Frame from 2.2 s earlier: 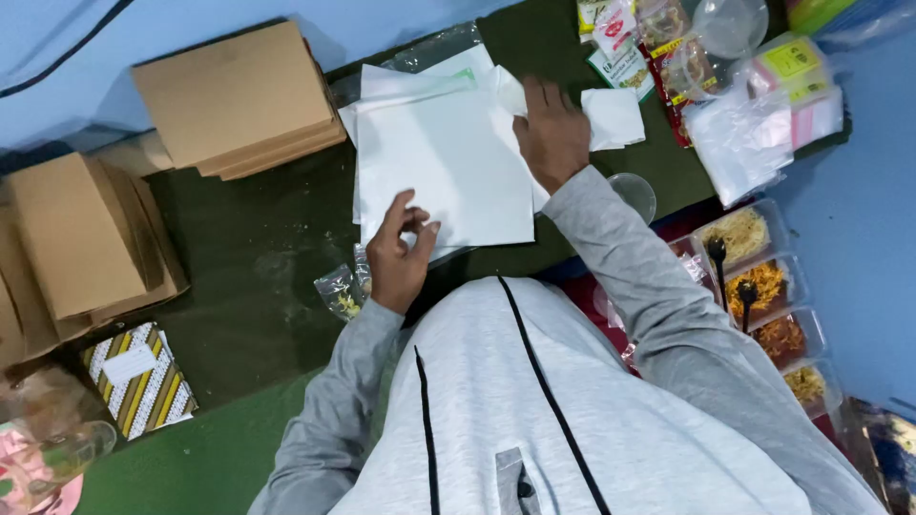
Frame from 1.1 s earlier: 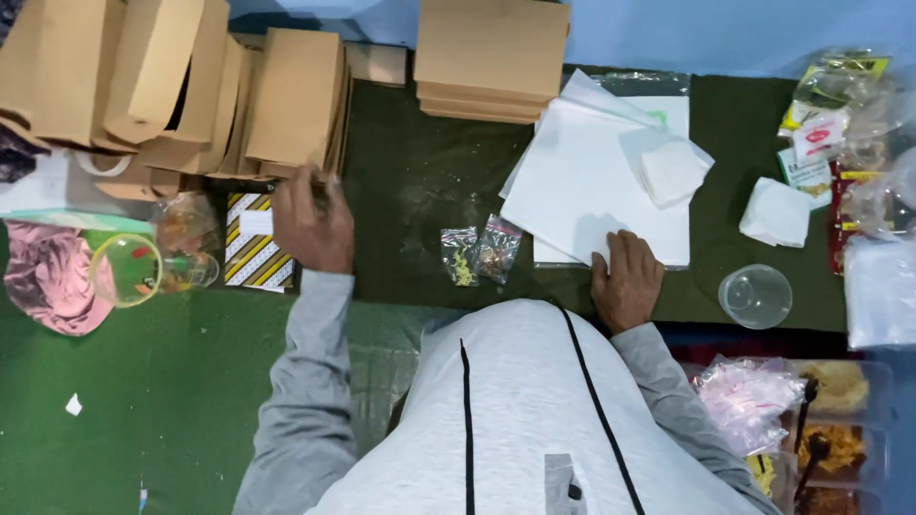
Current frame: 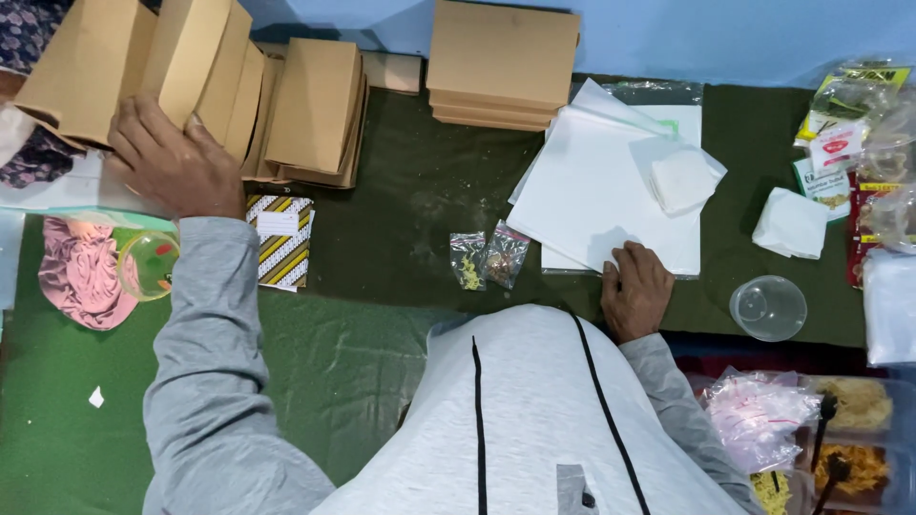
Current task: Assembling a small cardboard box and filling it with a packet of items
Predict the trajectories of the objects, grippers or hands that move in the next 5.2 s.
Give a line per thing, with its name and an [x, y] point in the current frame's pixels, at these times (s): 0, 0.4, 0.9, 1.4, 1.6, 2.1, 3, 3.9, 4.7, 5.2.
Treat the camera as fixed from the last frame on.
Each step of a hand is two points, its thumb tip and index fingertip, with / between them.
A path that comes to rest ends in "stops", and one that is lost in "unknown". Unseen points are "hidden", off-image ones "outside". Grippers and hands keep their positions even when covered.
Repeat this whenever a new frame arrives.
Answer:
brown cardboard box with hinged lid: [197, 66] [173, 67] [231, 105] [578, 220] [607, 214] [599, 219] [587, 219] [552, 225] [554, 225] [572, 225]
white paper-wrapped packet: [683, 180] [683, 180] [683, 180] [683, 180] [683, 180] [683, 180] [683, 180] [678, 172] [679, 172] [733, 158]
left hand: [193, 121]/[147, 96] [154, 111]/[122, 103] [231, 186]/[189, 183] [528, 271]/[526, 272] [586, 265]/[586, 254] [582, 244]/[570, 224] [540, 236]/[523, 204] [493, 246]/[479, 226] [493, 244]/[480, 224] [515, 243]/[500, 220]
right hand: [612, 262]/[614, 252] [612, 261]/[614, 251] [611, 267]/[621, 252] [597, 297]/[608, 257] [637, 250]/[627, 227] [610, 241]/[630, 227] [619, 245]/[676, 227] [669, 174]/[703, 159] [657, 179]/[679, 167] [698, 173]/[734, 157]

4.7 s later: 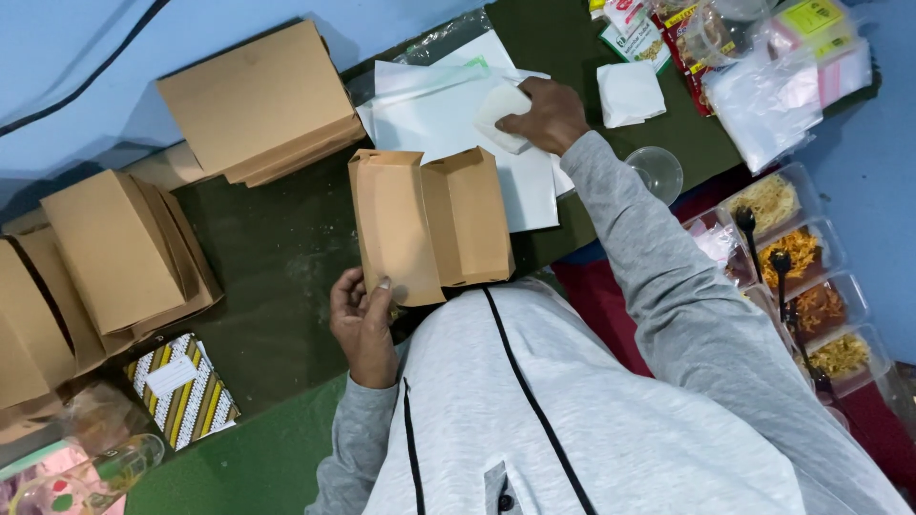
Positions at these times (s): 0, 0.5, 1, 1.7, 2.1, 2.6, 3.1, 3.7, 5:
brown cardboard box with hinged lid: [431, 225] [442, 220] [448, 214] [450, 207] [447, 184] [435, 181] [428, 178] [454, 167] [454, 167]
white paper-wrapped packet: [505, 116] [521, 102] [468, 195] [466, 174] [466, 174] [453, 160] [456, 151] stops
left hand: [382, 283]/[361, 270] [398, 272]/[372, 260] [406, 261]/[373, 250] [414, 261]/[379, 246] [425, 241]/[388, 227] [411, 237]/[376, 222] [388, 235]/[370, 221] [347, 274]/[339, 266] [411, 273]/[406, 274]
right hand: [498, 125]/[511, 100] [518, 113]/[541, 77] [469, 198]/[463, 169] [519, 185]/[528, 168] [494, 146]/[488, 119] [455, 185]/[442, 147] [505, 180]/[512, 131] [510, 185]/[513, 158] [471, 281]/[463, 267]

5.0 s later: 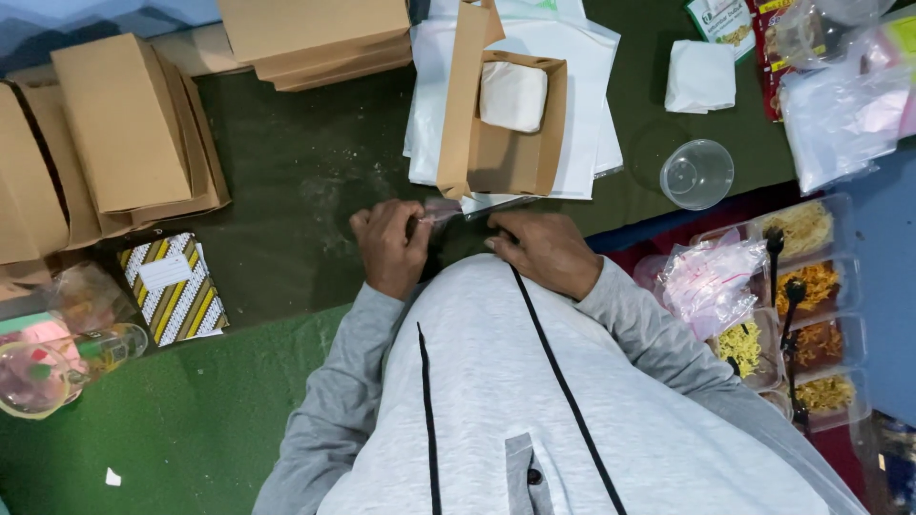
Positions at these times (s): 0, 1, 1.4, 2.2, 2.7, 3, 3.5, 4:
small clear bag of red-brown garnish: [441, 215] [522, 169] [497, 156] [504, 157] [509, 153] [504, 152] [496, 158] [492, 158]
left hand: [427, 218]/[422, 218] [428, 230]/[421, 212] [397, 236]/[395, 228] [371, 226]/[367, 220] [370, 224]/[366, 218] [361, 227]/[360, 220] [352, 234]/[354, 230] [347, 227]/[347, 222]
right hand: [490, 238]/[483, 223] [545, 174]/[536, 161] [508, 138]/[513, 140] [520, 132]/[525, 141] [551, 140]/[563, 149] [520, 127]/[519, 103] [505, 144]/[508, 140] [504, 118]/[496, 88]

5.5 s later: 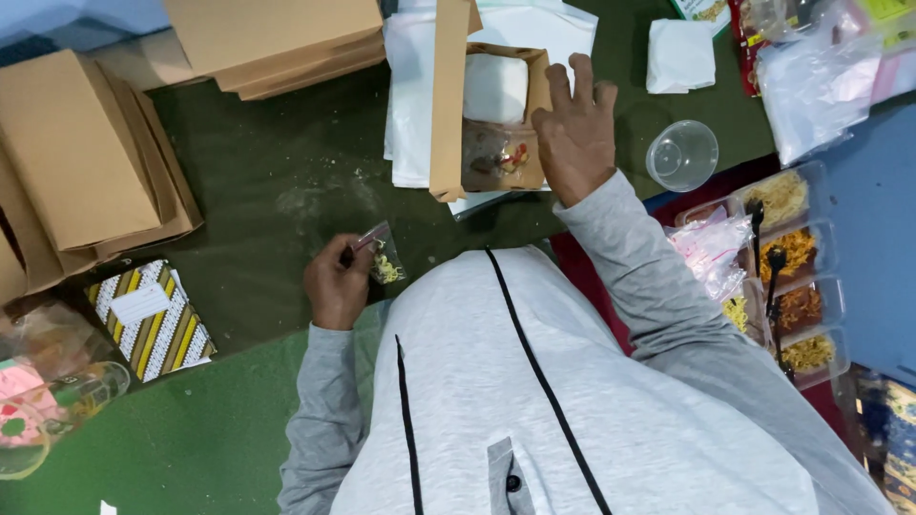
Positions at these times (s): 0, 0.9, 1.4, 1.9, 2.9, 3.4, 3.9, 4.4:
brown cardboard box with hinged lid: [485, 112] [485, 112] [485, 112] [483, 108] [462, 139] [456, 138] stops
small clear bag of yellow shreds: [381, 255] [458, 256] [511, 157] [494, 168] stops
left hand: [369, 246]/[367, 245] [448, 254]/[447, 250] [400, 240]/[398, 232] [402, 232]/[395, 222] [442, 240]/[403, 189] [456, 249]/[415, 194] [440, 246]/[419, 219] [452, 230]/[437, 211]
right hand: [553, 116]/[565, 99] [469, 267]/[455, 225] [530, 160]/[527, 156] [539, 132]/[551, 100] [537, 146]/[538, 111] [534, 144]/[535, 113] [528, 170]/[519, 150] [477, 224]/[471, 214]

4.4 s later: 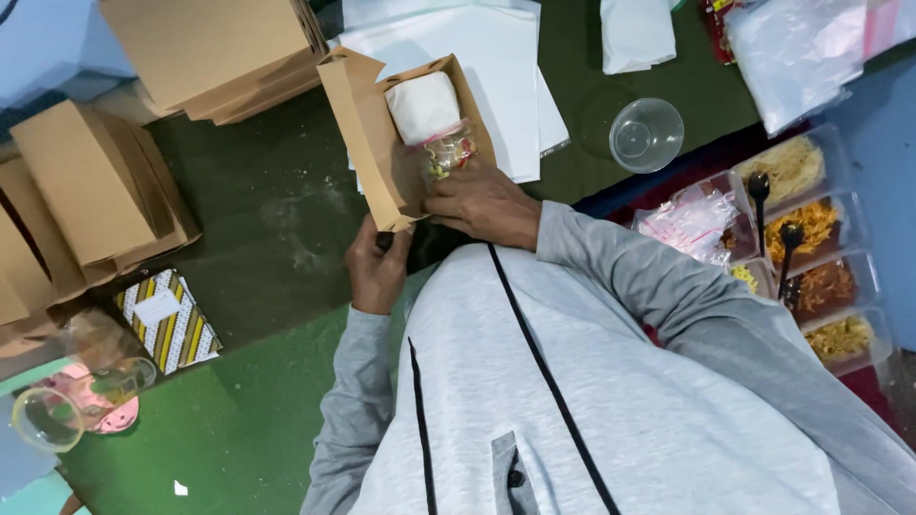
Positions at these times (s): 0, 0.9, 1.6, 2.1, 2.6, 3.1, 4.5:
brown cardboard box with hinged lid: [406, 136] [400, 132] [398, 125] [398, 126] [399, 129] [400, 130] [424, 126]
left hand: [410, 227]/[395, 210] [412, 222]/[403, 209] [399, 209]/[393, 200] [402, 216]/[392, 210] [398, 222]/[393, 213] [403, 217]/[396, 225] [405, 206]/[392, 179]
right hand: [432, 219]/[426, 210] [427, 204]/[416, 203] [420, 213]/[420, 208] [432, 171]/[435, 166] [369, 59]/[362, 32] [369, 66]/[371, 56] [441, 62]/[400, 29]

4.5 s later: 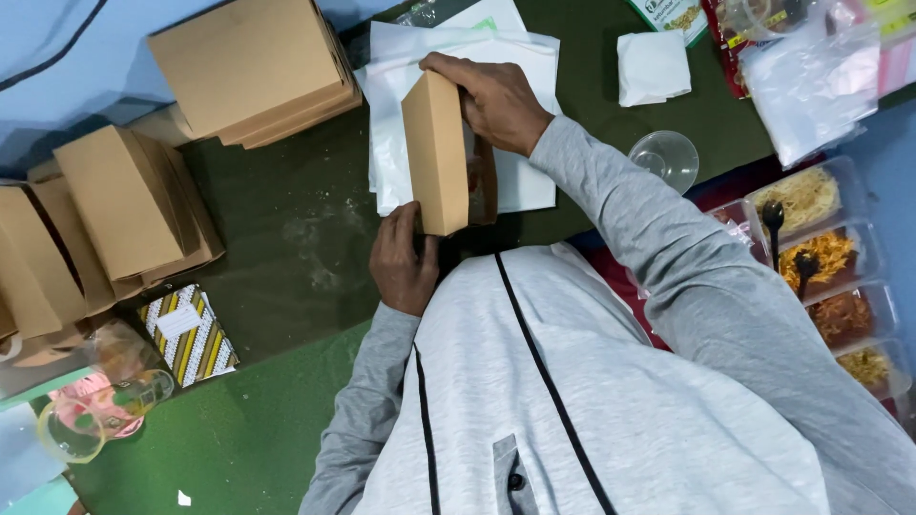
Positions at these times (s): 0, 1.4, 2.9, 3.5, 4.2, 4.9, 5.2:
brown cardboard box with hinged lid: [447, 154] [450, 161] [451, 167] stops
left hand: [425, 229]/[414, 204] [435, 233]/[430, 212] [442, 229]/[431, 211] [443, 233]/[434, 218] stops
right hand: [464, 93]/[426, 64] [476, 112]/[478, 96] [460, 126]/[460, 88] [445, 121]/[453, 94] [443, 123]/[456, 107] [442, 129]/[457, 93] [467, 143]/[474, 110]

